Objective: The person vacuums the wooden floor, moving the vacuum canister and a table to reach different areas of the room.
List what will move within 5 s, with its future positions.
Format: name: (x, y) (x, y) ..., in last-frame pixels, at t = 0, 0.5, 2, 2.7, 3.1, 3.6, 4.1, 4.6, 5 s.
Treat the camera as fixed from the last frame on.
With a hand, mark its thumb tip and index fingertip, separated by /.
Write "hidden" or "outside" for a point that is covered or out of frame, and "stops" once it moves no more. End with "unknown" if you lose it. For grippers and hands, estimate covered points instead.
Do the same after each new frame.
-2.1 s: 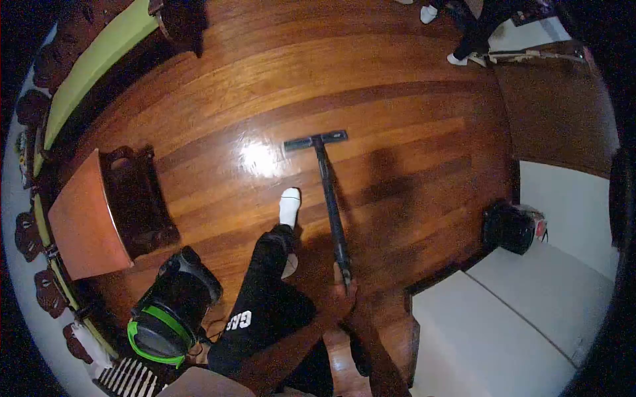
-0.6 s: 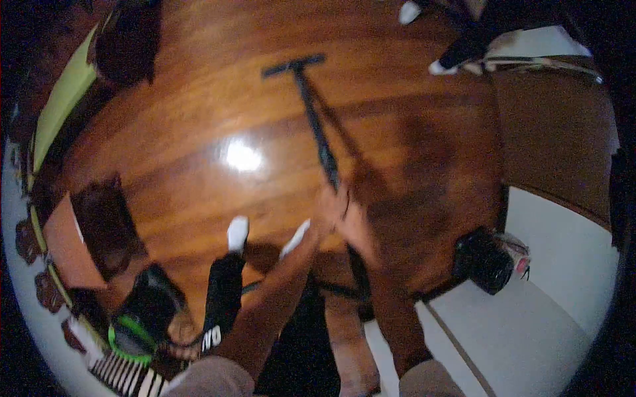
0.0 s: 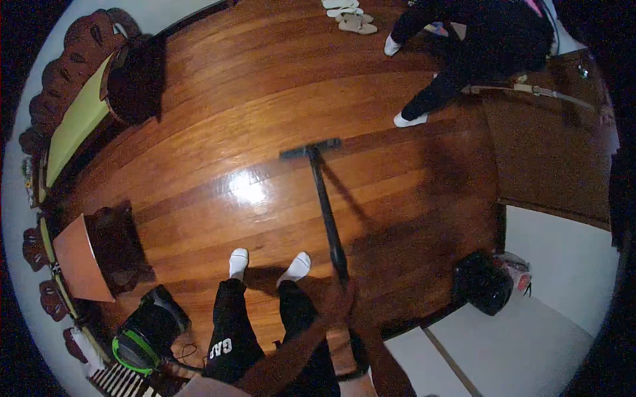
black vacuum wand with floor nozzle: (327, 213) (337, 218) (370, 244) (322, 210) (294, 276) (229, 227) (214, 297) (170, 258) (149, 245)
left hand: (352, 282)/(335, 266) (366, 289)/(356, 272) (400, 319)/(390, 306) (340, 271)/(325, 256) (325, 346)/(305, 331) (251, 255)/(248, 248) (236, 356)/(227, 341) (191, 293)/(191, 287) (162, 292)/(159, 279)
right hand: (339, 295)/(342, 284) (359, 299)/(361, 287) (385, 336)/(397, 318) (329, 287)/(340, 271) (316, 356)/(323, 340) (245, 280)/(252, 263) (238, 363)/(242, 350) (183, 306)/(189, 293) (164, 302)/(169, 290)

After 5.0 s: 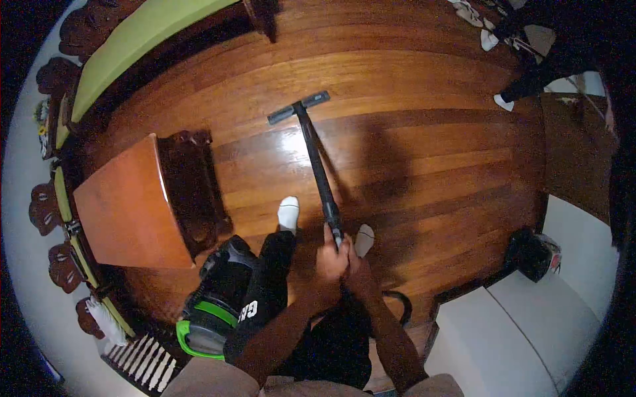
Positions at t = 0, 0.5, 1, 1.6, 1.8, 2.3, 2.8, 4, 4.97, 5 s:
black vacuum wand with floor nozzle: (319, 174) (295, 116) (340, 262) (419, 257) (430, 224) (388, 191) (431, 151) (504, 156) (294, 221) (286, 221)
left hand: (346, 238)/(326, 222) (310, 156)/(299, 149) (337, 334)/(323, 313) (390, 278)/(387, 267) (384, 242)/(376, 245) (312, 216)/(308, 205) (380, 182)/(377, 162) (487, 167)/(475, 163) (178, 248)/(184, 229) (171, 249)/(176, 230)
right hand: (340, 254)/(346, 236) (304, 179)/(318, 156) (323, 344)/(338, 327) (383, 292)/(395, 286) (396, 247)/(412, 249) (330, 210)/(340, 213) (383, 149)/(385, 156) (492, 147)/(486, 153) (212, 226)/(224, 227) (204, 225)/(215, 226)

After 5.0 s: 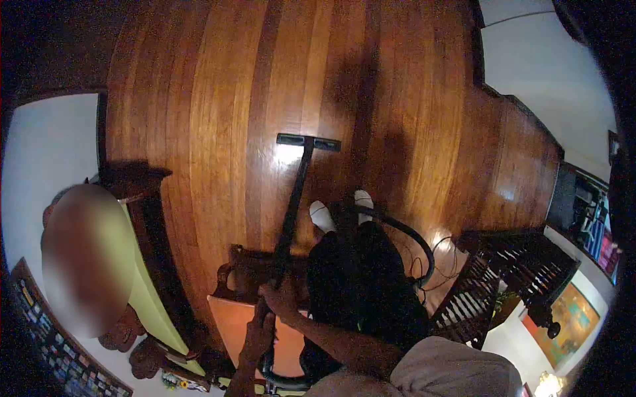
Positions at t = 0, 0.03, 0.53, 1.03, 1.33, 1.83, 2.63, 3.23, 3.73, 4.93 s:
black vacuum wand with floor nozzle: (292, 213) (291, 219) (341, 108) (373, 21) (383, 5) (360, 149) (407, 99) (430, 24) (430, 125) (477, 45)
left hand: (268, 313)/(263, 300) (268, 318)/(263, 306) (334, 193)/(322, 178) (388, 61)/(368, 57) (390, 45)/(375, 39) (351, 255)/(341, 248) (403, 185)/(391, 167) (443, 64)/(428, 59) (431, 216)/(413, 203) (481, 87)/(468, 82)
right hand: (260, 282)/(269, 273) (259, 287)/(267, 279) (326, 156)/(329, 156) (359, 50)/(370, 52) (373, 29)/(376, 33) (348, 224)/(365, 202) (394, 147)/(395, 150) (417, 48)/(419, 54) (430, 189)/(427, 183) (472, 69)/(471, 72)

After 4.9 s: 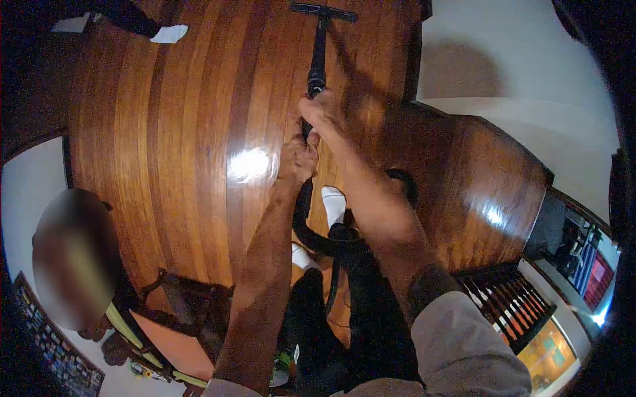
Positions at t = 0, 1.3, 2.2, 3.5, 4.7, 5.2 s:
black vacuum wand with floor nozzle: (318, 60) (363, 133) (340, 228) (414, 85) (308, 287) (237, 294)
left hand: (314, 134)/(304, 127) (351, 235)/(335, 217) (317, 324)/(307, 310) (419, 160)/(401, 149) (309, 365)/(295, 352) (287, 351)/(284, 341)
right hand: (300, 107)/(306, 110) (342, 196)/(353, 188) (314, 302)/(328, 284) (402, 130)/(404, 131) (298, 340)/(310, 326) (272, 329)/(272, 309)

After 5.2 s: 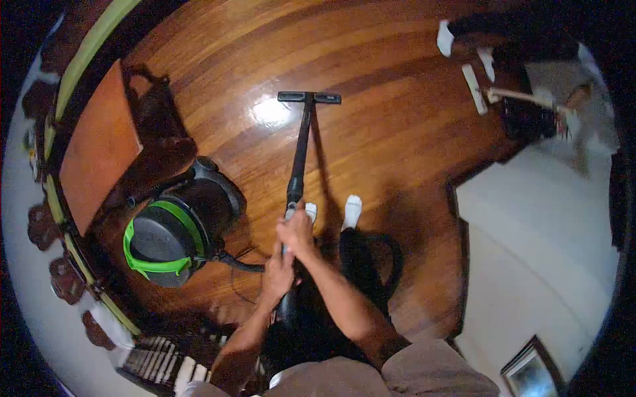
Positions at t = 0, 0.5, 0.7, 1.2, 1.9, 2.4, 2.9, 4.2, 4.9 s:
black vacuum wand with floor nozzle: (300, 156) (310, 143) (283, 102) (225, 30) (210, 11) (218, 58) (213, 96) (154, 78) (183, 35)
black and green vacuum canister: (182, 226) (182, 226) (182, 226) (182, 226) (182, 226) (176, 229) (145, 244) (106, 244) (95, 225)
left hand: (291, 246)/(283, 236) (345, 226)/(322, 214) (325, 176)/(304, 169) (257, 77)/(243, 72) (138, 227)/(123, 239) (148, 251)/(152, 258) (123, 266)/(129, 271) (89, 271)/(89, 277) (115, 147)/(115, 143)
right hand: (282, 216)/(298, 200) (328, 210)/(333, 202) (305, 160)/(311, 156) (242, 63)/(249, 66) (226, 18)/(240, 25) (243, 59)/(263, 66) (239, 110)/(255, 118) (152, 108)/(163, 98) (183, 69)/(194, 55)

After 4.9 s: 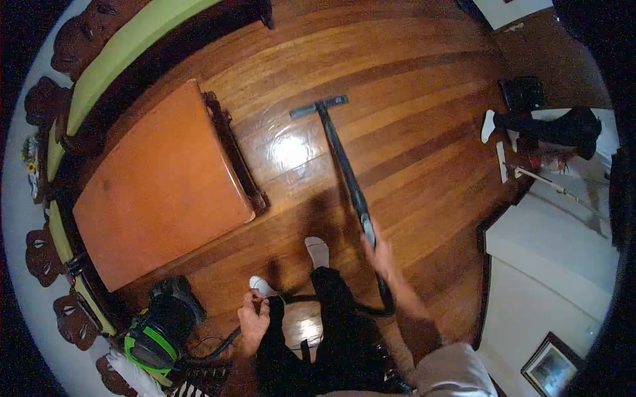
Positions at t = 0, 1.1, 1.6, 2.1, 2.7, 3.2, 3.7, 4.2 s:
black vacuum wand with floor nozzle: (348, 171) (307, 36) (305, 66) (293, 43) (276, 61) (286, 80) (334, 83) (345, 90)
left hand: (261, 302)/(256, 294) (265, 201)/(255, 190) (359, 146)/(324, 138) (331, 94)/(304, 89) (325, 124)/(300, 120) (345, 155)/(317, 150) (386, 164)/(353, 153) (389, 187)/(359, 165)
right hand: (365, 235)/(373, 216) (318, 75)/(326, 69) (314, 110)/(327, 97) (298, 71)/(307, 55) (285, 104)/(294, 79) (302, 123)/(311, 100) (336, 97)/(338, 96) (349, 106)/(350, 103)

